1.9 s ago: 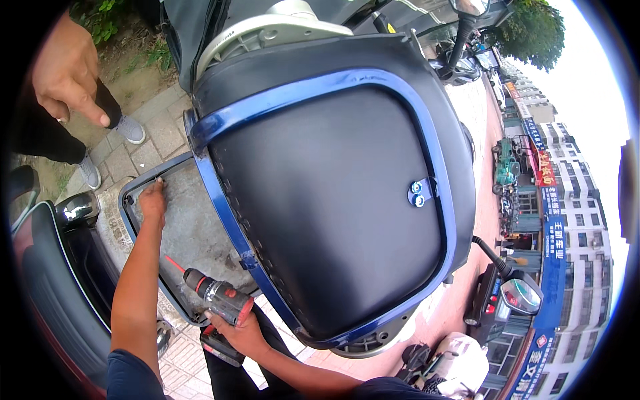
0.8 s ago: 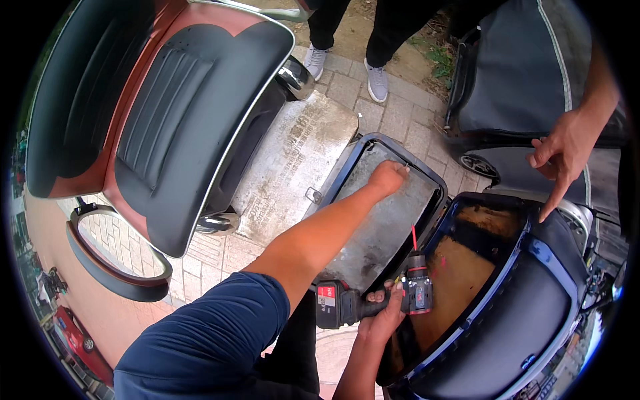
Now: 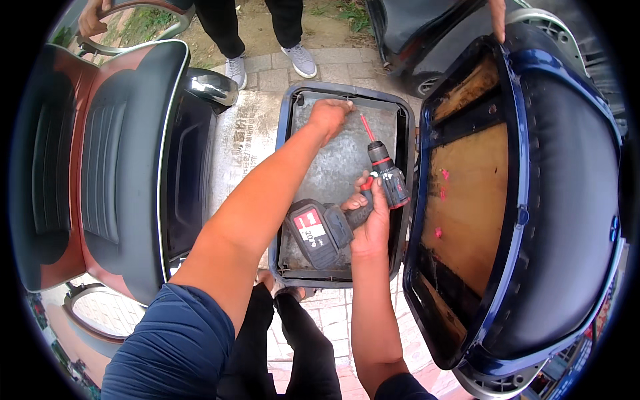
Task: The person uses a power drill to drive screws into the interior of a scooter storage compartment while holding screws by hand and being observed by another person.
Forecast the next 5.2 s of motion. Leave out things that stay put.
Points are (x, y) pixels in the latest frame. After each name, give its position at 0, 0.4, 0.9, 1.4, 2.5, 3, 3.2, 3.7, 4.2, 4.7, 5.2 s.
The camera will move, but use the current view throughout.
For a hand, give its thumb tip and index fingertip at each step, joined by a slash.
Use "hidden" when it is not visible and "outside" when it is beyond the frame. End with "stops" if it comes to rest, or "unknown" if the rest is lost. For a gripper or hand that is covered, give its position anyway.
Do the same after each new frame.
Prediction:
black and red cordless drill: (368, 200) (385, 186) (349, 202) (388, 322) (378, 308) (404, 298) (398, 301) (409, 302) (407, 297) (402, 299) (401, 302)
left hand: (352, 102)/(355, 110) (348, 99)/(350, 109) (339, 80)/(336, 83) (355, 83)/(353, 91) (341, 84)/(343, 88) (454, 195)/(491, 181) (507, 190)/(534, 188) (323, 118)/(341, 105) (276, 158)/(279, 166) (267, 165)/(272, 173) (283, 165)/(283, 173)
right hand: (381, 180)/(368, 174) (395, 167)/(389, 154) (337, 207)/(360, 192) (355, 317)/(377, 309) (353, 302)/(365, 294) (386, 287)/(399, 283) (382, 291)/(395, 286) (402, 289)/(423, 291) (403, 291)/(422, 291) (395, 289)/(406, 287) (401, 296)/(414, 295)

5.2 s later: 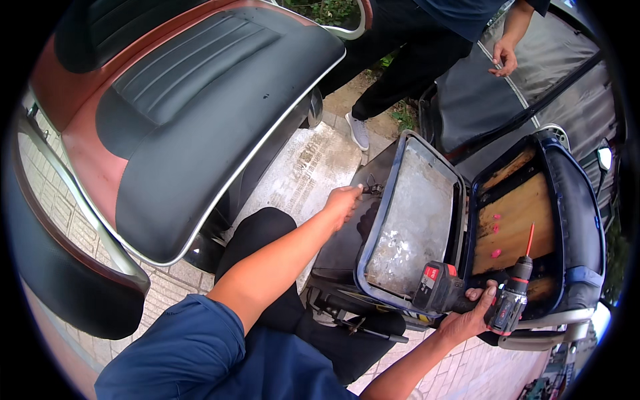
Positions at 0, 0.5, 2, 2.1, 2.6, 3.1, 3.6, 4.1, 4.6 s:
black and red cordless drill: (490, 298) (490, 302) (423, 220) (424, 222) (442, 252) (427, 221) (420, 217) (419, 212) (418, 211)
left hand: (366, 190)/(361, 198) (359, 193)/(358, 194) (424, 160)/(419, 165) (426, 164)/(419, 169) (424, 165)/(419, 172) (422, 167)/(419, 178) stops
right hand: (494, 288)/(500, 287) (493, 288)/(507, 290) (439, 205)/(432, 206) (440, 210)/(433, 211) (454, 237)/(445, 239) (441, 212)/(433, 210) (432, 209)/(423, 205) stops

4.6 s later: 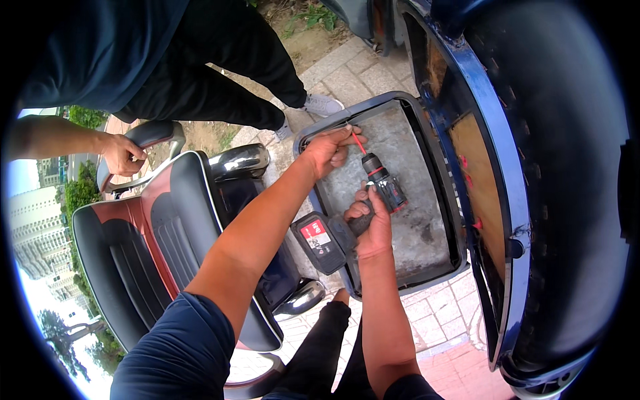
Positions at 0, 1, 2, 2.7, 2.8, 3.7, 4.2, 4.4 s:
black and red cordless drill: (364, 208) (400, 228) (404, 183) (404, 181) (400, 181) (406, 189) (414, 191) (421, 238)
left hand: (350, 127)/(358, 133) (369, 146)/(376, 147) (403, 107)/(409, 120) (389, 110)/(378, 100) (382, 107)/(372, 101) (384, 109)/(375, 107) (402, 101)/(401, 110) (414, 113)/(416, 120)
right hand: (373, 188)/(365, 183) (412, 210)/(403, 201) (411, 160)/(405, 158) (408, 160)/(405, 157) (406, 159)/(403, 157) (408, 168)/(404, 165) (406, 176)/(407, 173) (414, 223)/(420, 216)

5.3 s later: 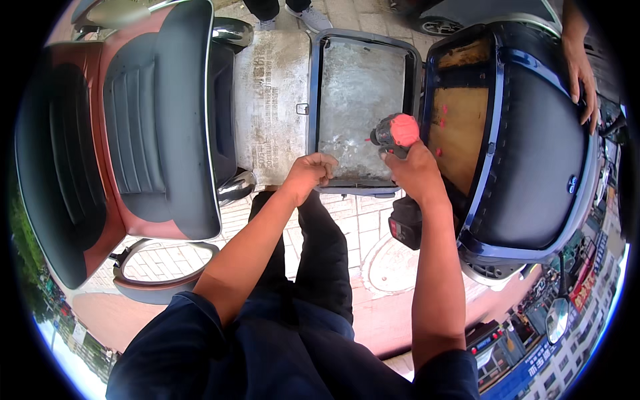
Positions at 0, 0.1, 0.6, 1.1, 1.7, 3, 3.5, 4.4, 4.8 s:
black and red cordless drill: (399, 145) (386, 139) (356, 130) (363, 133) (362, 134) (356, 134) (356, 133) (355, 129) (354, 124)
left hand: (326, 173)/(336, 166) (332, 170)/(341, 164) (357, 164)/(356, 169) (359, 168)/(359, 175) (358, 169)/(359, 177) (360, 173)/(357, 180) (356, 182)/(355, 183) (360, 183)/(352, 185) (365, 176)/(352, 180)
right hand: (391, 160)/(402, 155) (381, 155)/(391, 153) (364, 142)/(371, 142) (370, 144)/(377, 143) (369, 144)/(376, 143) (378, 139)/(378, 128) (378, 136)/(378, 127) (377, 134)/(377, 124) (375, 130)/(374, 115)

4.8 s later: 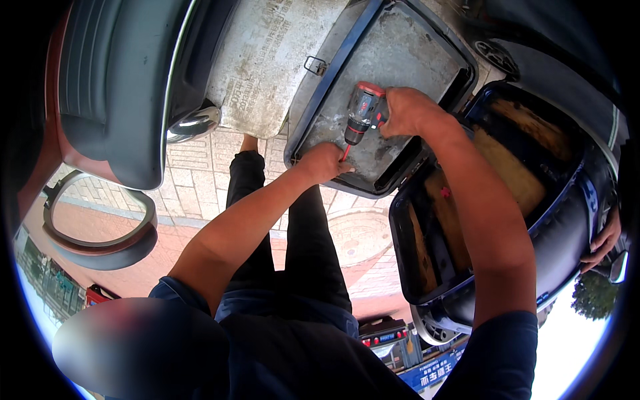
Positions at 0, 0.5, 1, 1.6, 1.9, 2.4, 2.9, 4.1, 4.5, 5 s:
black and red cordless drill: (368, 110) (392, 108) (387, 139) stops
left hand: (350, 169)/(333, 166) (360, 154)/(363, 149) (380, 178)/(374, 180) (377, 181)/(371, 183) (378, 180)/(371, 182) (378, 179)/(369, 180) (378, 179)/(371, 180) (380, 185)/(368, 187) (379, 185)/(378, 187) (375, 188)/(380, 187)
right hand: (390, 130)/(396, 111) (409, 138)/(418, 116) (398, 162)/(405, 149) (399, 166)/(404, 154) (401, 165)/(406, 154) (402, 163)/(406, 154) (404, 164)/(406, 153) (406, 165)/(413, 155) stops

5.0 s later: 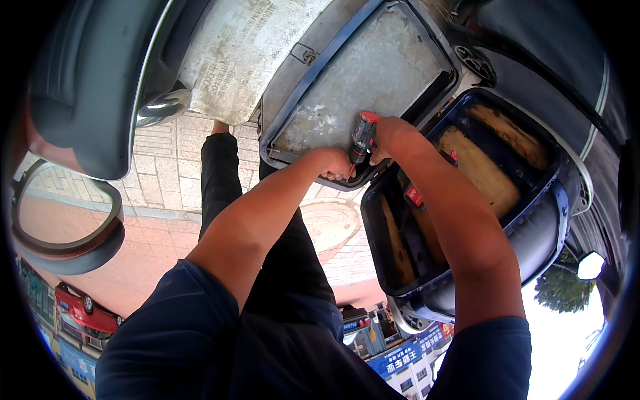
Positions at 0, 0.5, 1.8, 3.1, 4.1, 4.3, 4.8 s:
black and red cordless drill: (366, 134) (366, 134) (360, 163) (401, 241) (418, 244) (423, 235) (434, 196)
left hand: (347, 181)/(352, 180) (347, 181)/(351, 180) (272, 153)/(270, 155) (358, 21)/(348, 24) (402, 31)/(403, 30) (404, 32)/(405, 31) (410, 39)/(410, 36)
right hand: (380, 160)/(391, 151) (385, 159)/(388, 147) (343, 174)/(359, 169) (387, 247)/(389, 239) (402, 243)/(411, 237) (413, 229)/(417, 226) (423, 188)/(422, 188)

